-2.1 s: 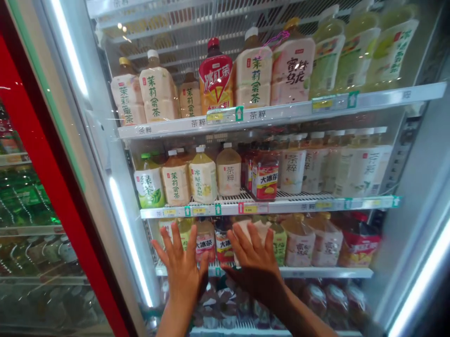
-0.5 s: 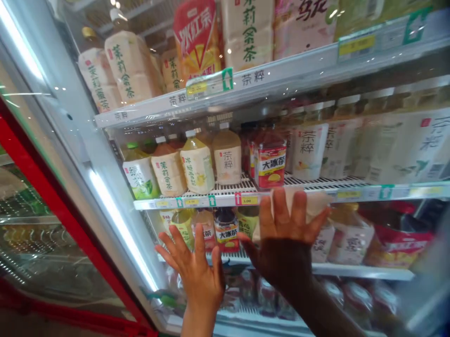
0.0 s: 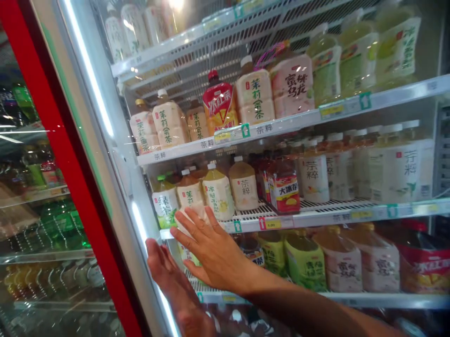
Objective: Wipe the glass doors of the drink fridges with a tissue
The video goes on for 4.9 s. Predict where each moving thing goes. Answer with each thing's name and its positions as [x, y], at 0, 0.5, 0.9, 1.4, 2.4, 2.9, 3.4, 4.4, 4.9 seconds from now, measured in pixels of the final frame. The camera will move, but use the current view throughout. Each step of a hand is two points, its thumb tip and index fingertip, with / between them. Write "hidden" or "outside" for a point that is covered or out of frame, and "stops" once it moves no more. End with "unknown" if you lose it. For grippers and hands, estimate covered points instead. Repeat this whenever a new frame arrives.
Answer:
white tissue: [195, 224] [188, 204] [183, 155] [222, 155] [211, 150] [202, 166] [215, 222] [197, 238] [233, 184]
left hand: [181, 310]/[150, 258] [209, 215]/[198, 191] [214, 188]/[219, 157] [258, 187]/[248, 138] [253, 197]/[258, 152] [239, 202]/[233, 160] [247, 244]/[242, 204] [231, 246]/[218, 213] [272, 220]/[272, 179]
right hand: [188, 260]/[172, 229] [268, 206]/[245, 177] [322, 191]/[298, 156] [324, 190]/[297, 155] [295, 202]/[300, 147] [272, 207]/[297, 150] [274, 209]/[294, 156] [276, 210]/[291, 163] [329, 204]/[343, 162]

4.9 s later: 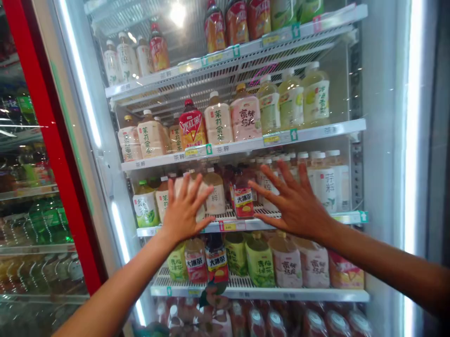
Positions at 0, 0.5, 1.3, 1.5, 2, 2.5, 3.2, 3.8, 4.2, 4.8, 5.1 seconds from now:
white tissue: [189, 193] [223, 142] [171, 192] [137, 175] [126, 194] [193, 218] [254, 163] [199, 222] [170, 253] [153, 234] [163, 231]
left hand: [217, 222]/[215, 191] [257, 184]/[255, 147] [195, 216]/[190, 184] [171, 189]/[151, 162] [157, 196]/[137, 173] [212, 235]/[215, 204] [274, 200]/[286, 166] [219, 237]/[224, 208] [195, 251]/[187, 230] [182, 250]/[165, 232] [193, 250]/[178, 229]
right hand: [253, 212]/[250, 183] [281, 187]/[293, 152] [262, 187]/[259, 151] [215, 184]/[209, 149] [205, 197]/[195, 164] [231, 207]/[218, 179] [306, 187]/[346, 156] [282, 205]/[293, 175] [212, 243]/[211, 222] [214, 244]/[211, 225] [215, 243]/[214, 226]

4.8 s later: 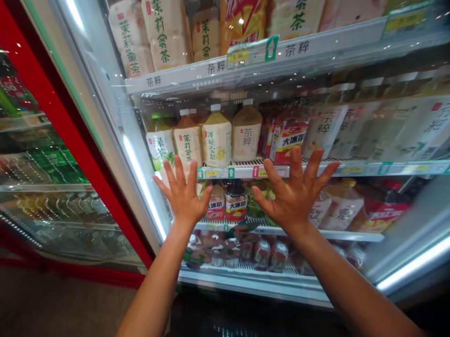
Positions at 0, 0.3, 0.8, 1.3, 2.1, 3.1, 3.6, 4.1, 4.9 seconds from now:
white tissue: [179, 175] [193, 171] [250, 183] [242, 206] [165, 179] [163, 54] hidden outside hidden
left hand: [213, 193]/[197, 172] [228, 193]/[215, 169] [276, 201]/[284, 173] [258, 207]/[275, 187] [196, 184]/[175, 158] [194, 101]/[203, 25] unknown
right hand: [252, 187]/[267, 163] [255, 187]/[272, 164] [293, 193]/[321, 168] unknown

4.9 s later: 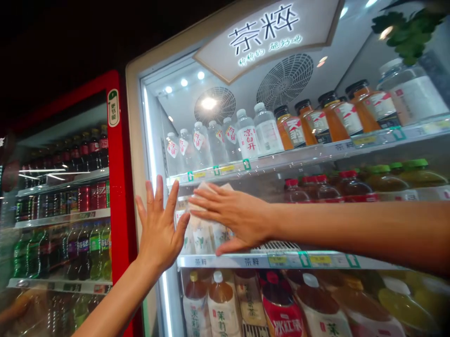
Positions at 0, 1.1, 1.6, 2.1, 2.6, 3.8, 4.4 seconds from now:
white tissue: [213, 201] [264, 162] [361, 117] [433, 142] [376, 45] [181, 114] [208, 113]
left hand: [185, 213]/[178, 183] [232, 206]/[231, 174] [316, 202]/[326, 159] [341, 183]/[364, 135] unknown
right hand: [213, 233]/[189, 195] [278, 195]/[249, 156] [369, 191]/[325, 143] outside/[398, 122] [350, 123]/[319, 77] [171, 135]/[174, 107] [201, 128]/[200, 98]

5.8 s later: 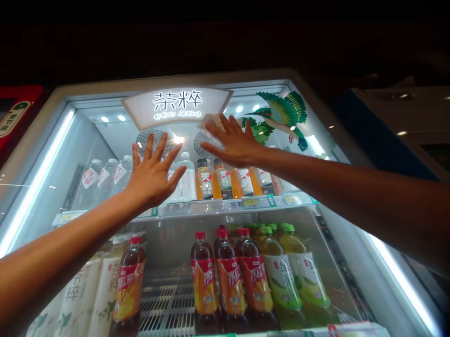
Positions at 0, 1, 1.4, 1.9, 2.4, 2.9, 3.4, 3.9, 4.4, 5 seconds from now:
white tissue: [217, 125] [118, 141] [96, 162] [88, 285] outside outside [290, 334] outside outside [86, 301]
left hand: [186, 167]/[183, 144] [86, 201]/[93, 173] [48, 259]/[62, 222] [44, 301]/[35, 261] outside outside outside outside outside outside
right hand: [197, 148]/[204, 123] [87, 165]/[114, 139] [62, 192]/[96, 159] outside/[73, 278] outside outside outside outside outside outside/[59, 309]

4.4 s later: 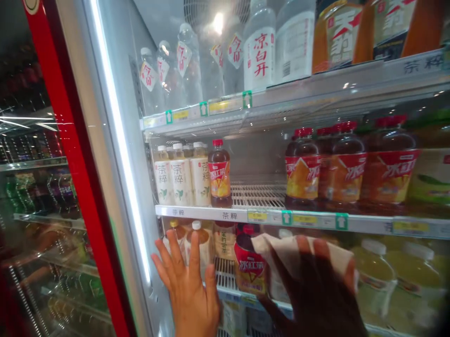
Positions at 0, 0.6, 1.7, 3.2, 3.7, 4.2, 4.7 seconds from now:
white tissue: [302, 259] [212, 175] outside hidden outside outside outside
left hand: [201, 260]/[194, 233] [166, 230]/[154, 205] [299, 158]/[350, 86] [247, 20]/outside [147, 66]/[142, 35] [123, 73]/[119, 36] [140, 63]/[132, 22]
right hand: [270, 269]/[274, 234] [181, 218]/[190, 180] [410, 129]/outside outside [157, 64]/outside [142, 90]/[125, 19] [155, 41]/outside

